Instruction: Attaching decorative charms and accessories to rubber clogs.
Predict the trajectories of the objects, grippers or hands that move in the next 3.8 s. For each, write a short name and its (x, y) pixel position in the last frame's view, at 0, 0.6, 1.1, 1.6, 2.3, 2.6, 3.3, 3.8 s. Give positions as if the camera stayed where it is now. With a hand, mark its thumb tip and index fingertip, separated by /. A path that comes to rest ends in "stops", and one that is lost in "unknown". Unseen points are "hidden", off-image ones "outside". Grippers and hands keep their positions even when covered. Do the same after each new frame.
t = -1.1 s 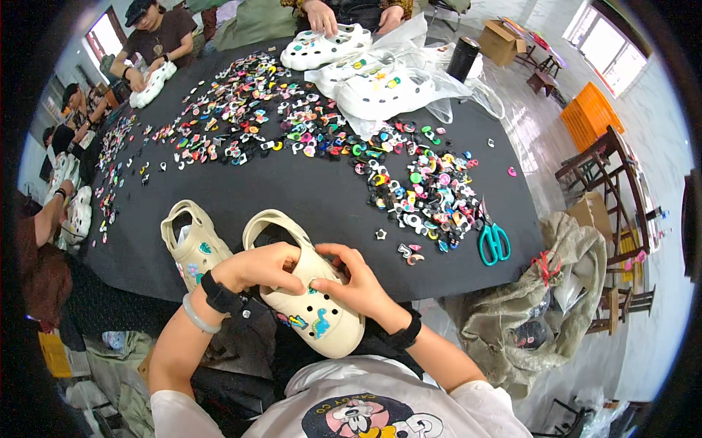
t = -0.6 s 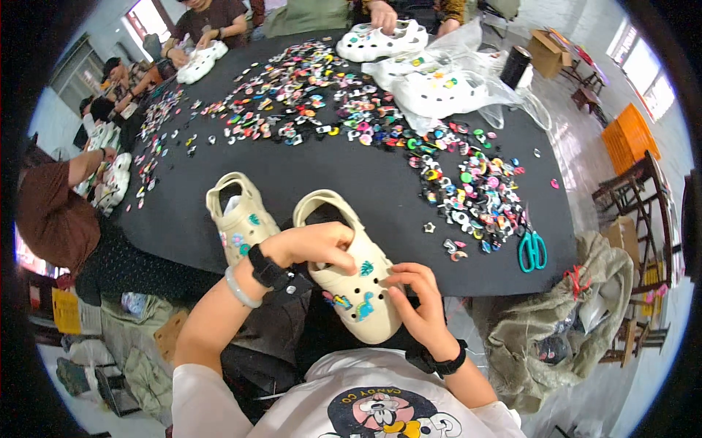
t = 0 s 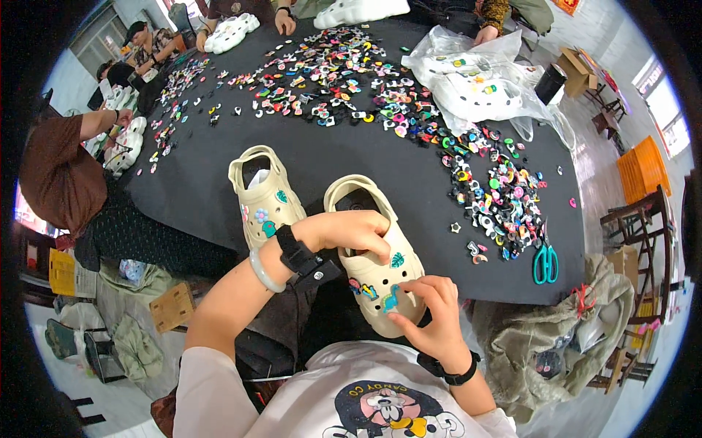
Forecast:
blue and yellow charm: (370, 291) (370, 291) (372, 288) (413, 273) hidden hidden hidden hidden
left hand: (380, 259)/(385, 256) (388, 260)/(382, 255) (359, 288)/(389, 274) (368, 289)/(391, 273) (382, 295)/(358, 281) (374, 286)/(362, 282) (365, 274)/(362, 271) (360, 271)/(358, 269)
right hand: (393, 316)/(405, 291) (382, 310)/(399, 292) (370, 297)/(384, 289) (424, 266)/(416, 265) (375, 275)/(384, 245) (363, 284)/(376, 259) (365, 272)/(370, 260) (367, 291)/(383, 267)

